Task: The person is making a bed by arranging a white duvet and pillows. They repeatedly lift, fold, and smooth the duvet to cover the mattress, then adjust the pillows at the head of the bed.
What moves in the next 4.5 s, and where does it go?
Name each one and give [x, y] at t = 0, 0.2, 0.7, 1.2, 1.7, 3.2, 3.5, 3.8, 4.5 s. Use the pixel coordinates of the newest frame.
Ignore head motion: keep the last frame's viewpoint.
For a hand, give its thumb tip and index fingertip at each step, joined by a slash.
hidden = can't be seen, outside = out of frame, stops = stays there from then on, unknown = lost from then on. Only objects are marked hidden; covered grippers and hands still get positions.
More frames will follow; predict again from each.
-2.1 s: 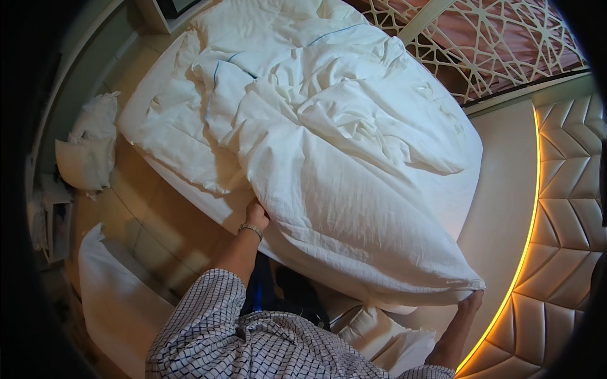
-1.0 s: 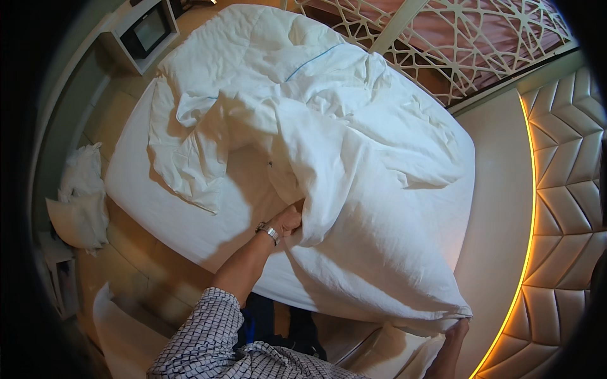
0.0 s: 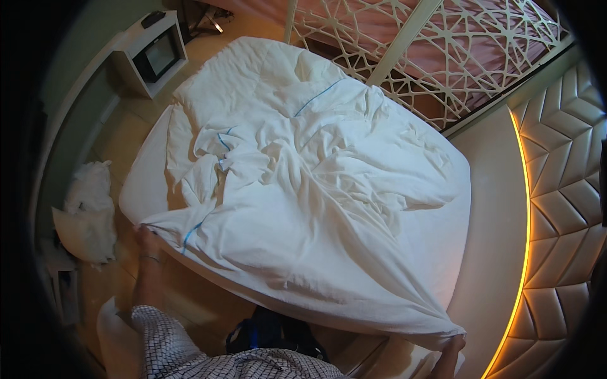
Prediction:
white duvet cover with blue stripe: [318, 204] [307, 211] [305, 218] [314, 230] [309, 213] [256, 178] [263, 176] [270, 179] [267, 174]
left hand: [141, 222]/[142, 220] [108, 220]/[112, 218] [195, 288]/[196, 289] [262, 300]/[264, 301] [247, 295]/[249, 296] [210, 235]/[212, 230] [251, 247]/[256, 248] [228, 277]/[238, 281] [239, 209]/[242, 200]
right hand: [459, 330]/[456, 330] [460, 325]/[458, 326] [448, 307]/[450, 308] [470, 301]/[470, 304] [389, 283]/[395, 275] [244, 227]/[234, 227] [256, 225]/[241, 226] [275, 214]/[261, 211] [241, 234]/[234, 233]

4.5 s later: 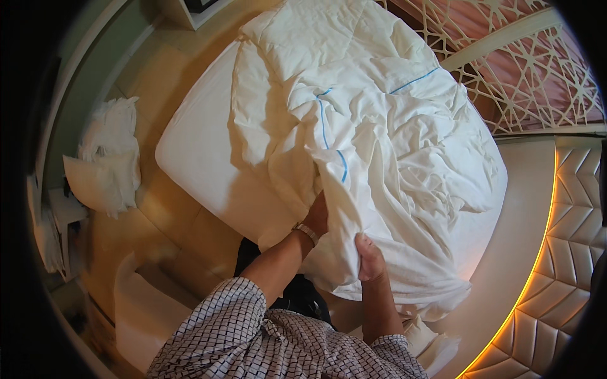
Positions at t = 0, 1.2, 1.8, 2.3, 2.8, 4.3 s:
white duvet cover with blue stripe: [389, 171] [405, 184] [387, 162] [397, 179] [406, 189] [404, 191]
left hand: [344, 199]/[346, 186] [343, 187]/[338, 189] [351, 225]/[352, 232] [330, 261]/[329, 258] [331, 265]/[336, 264] [322, 267]/[317, 258]
right hand: [359, 235]/[342, 228] [368, 207]/[377, 197] [383, 236]/[370, 236] [404, 253]/[392, 252] [368, 240]/[360, 245] [331, 256]/[327, 238]

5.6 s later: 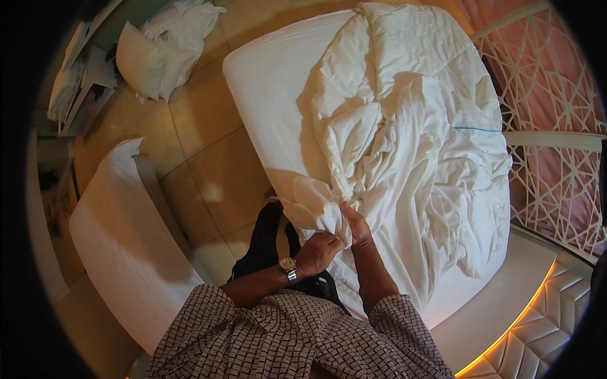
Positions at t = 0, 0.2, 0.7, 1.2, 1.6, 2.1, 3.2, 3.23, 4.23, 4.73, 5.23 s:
white duvet cover with blue stripe: [427, 194] [426, 194] [428, 192] [427, 194] [426, 190] [423, 190] [428, 192] [428, 192] [439, 195] [448, 210] [445, 206]
left hand: [337, 248]/[339, 246] [338, 253]/[341, 251] [335, 262]/[338, 260] [296, 216]/[309, 222] [275, 209]/[282, 207] [258, 199]/[262, 195] [320, 204]/[320, 201] [322, 205]/[322, 202] [341, 234]/[337, 232] [356, 243]/[353, 240] [362, 233]/[360, 233]
right hand: [345, 202]/[330, 200] [340, 203]/[324, 203] [330, 214]/[326, 212] [346, 206]/[330, 203] [342, 210]/[330, 201] [332, 209]/[321, 206] [325, 225]/[317, 213] [326, 224]/[319, 211] [343, 221]/[334, 202] [354, 226]/[351, 204] [359, 219]/[347, 208]

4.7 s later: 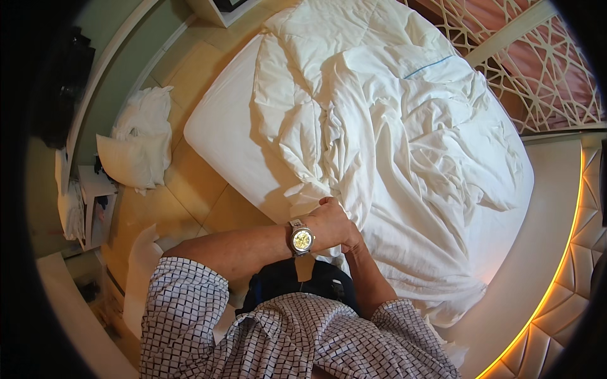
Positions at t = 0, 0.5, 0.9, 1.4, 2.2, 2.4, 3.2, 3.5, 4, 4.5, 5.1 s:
white duvet cover with blue stripe: [417, 161] [415, 158] [414, 161] [406, 163] [406, 163] [402, 163] [410, 169] [412, 168] [393, 153] [397, 151] [421, 169]
left hand: [336, 234]/[333, 232] [336, 222]/[335, 223] [329, 220]/[327, 220] [323, 221]/[326, 218] [269, 218]/[277, 208] [265, 220]/[275, 213] [281, 229]/[281, 223] [284, 228]/[287, 222] [300, 235]/[302, 237] [283, 220]/[283, 209] [341, 230]/[336, 230]
right hand: [330, 219]/[322, 201] [338, 210]/[325, 206] [331, 224]/[326, 208] [330, 214]/[319, 208] [331, 212]/[313, 208] [325, 210]/[308, 207] [310, 226]/[303, 226] [310, 225]/[303, 229] [302, 229]/[310, 234] [310, 235]/[308, 232] [334, 239]/[338, 223]

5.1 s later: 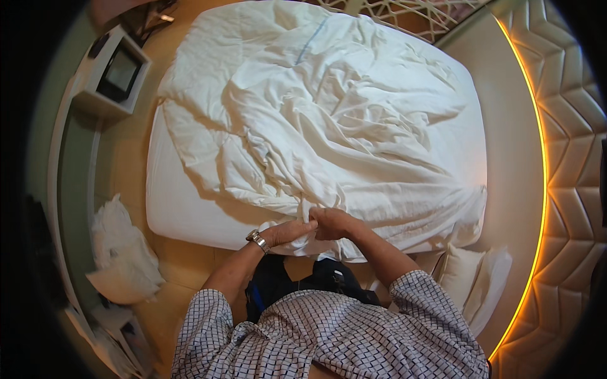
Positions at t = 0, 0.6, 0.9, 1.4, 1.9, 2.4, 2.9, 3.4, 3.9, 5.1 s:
white duvet cover with blue stripe: [351, 133] [345, 128] [358, 132] [367, 142] [367, 142] [359, 135] [347, 136] [342, 131] [330, 126] [338, 124]
left hand: [316, 227]/[316, 229] [304, 225]/[306, 222] [306, 232]/[313, 227] [308, 228]/[314, 226] [308, 235]/[317, 227] [298, 224]/[301, 217] [281, 222]/[279, 215] [281, 229]/[275, 219] [298, 240]/[285, 210] [245, 200]/[246, 211]
right hand: [318, 238]/[312, 222] [323, 246]/[327, 245] [328, 223]/[332, 219] [319, 203]/[317, 196] [302, 208]/[306, 199] [322, 219]/[328, 214] [284, 232]/[283, 227] [269, 239]/[268, 230] [272, 219]/[272, 208] [340, 215]/[336, 206]

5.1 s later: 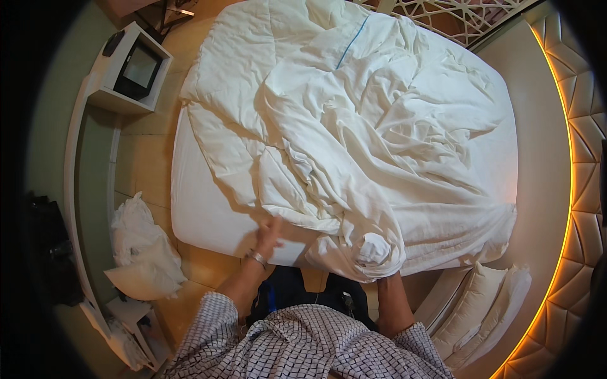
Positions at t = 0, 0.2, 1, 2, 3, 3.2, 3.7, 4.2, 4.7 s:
white duvet cover with blue stripe: [384, 142] [377, 144] [367, 145] [368, 151] [382, 146] [385, 142] stops
cream quilted duvet: [230, 106] [227, 114] [226, 121] [220, 136] [232, 114] [233, 112] [236, 114] stops
left hand: [282, 217]/[281, 227] [283, 209]/[286, 215] [300, 260]/[302, 256] [195, 202]/[206, 198] [324, 236]/[317, 229] [332, 245]/[332, 232] [335, 236]/[334, 232] [336, 236]/[335, 233] [318, 237]/[327, 239]
right hand: [383, 240]/[378, 228] [367, 248]/[385, 234] [370, 244]/[388, 233] [345, 235]/[360, 223] [338, 237]/[353, 222] [341, 238]/[357, 223] [351, 240]/[367, 230] [364, 234]/[351, 228] [331, 248]/[332, 236]

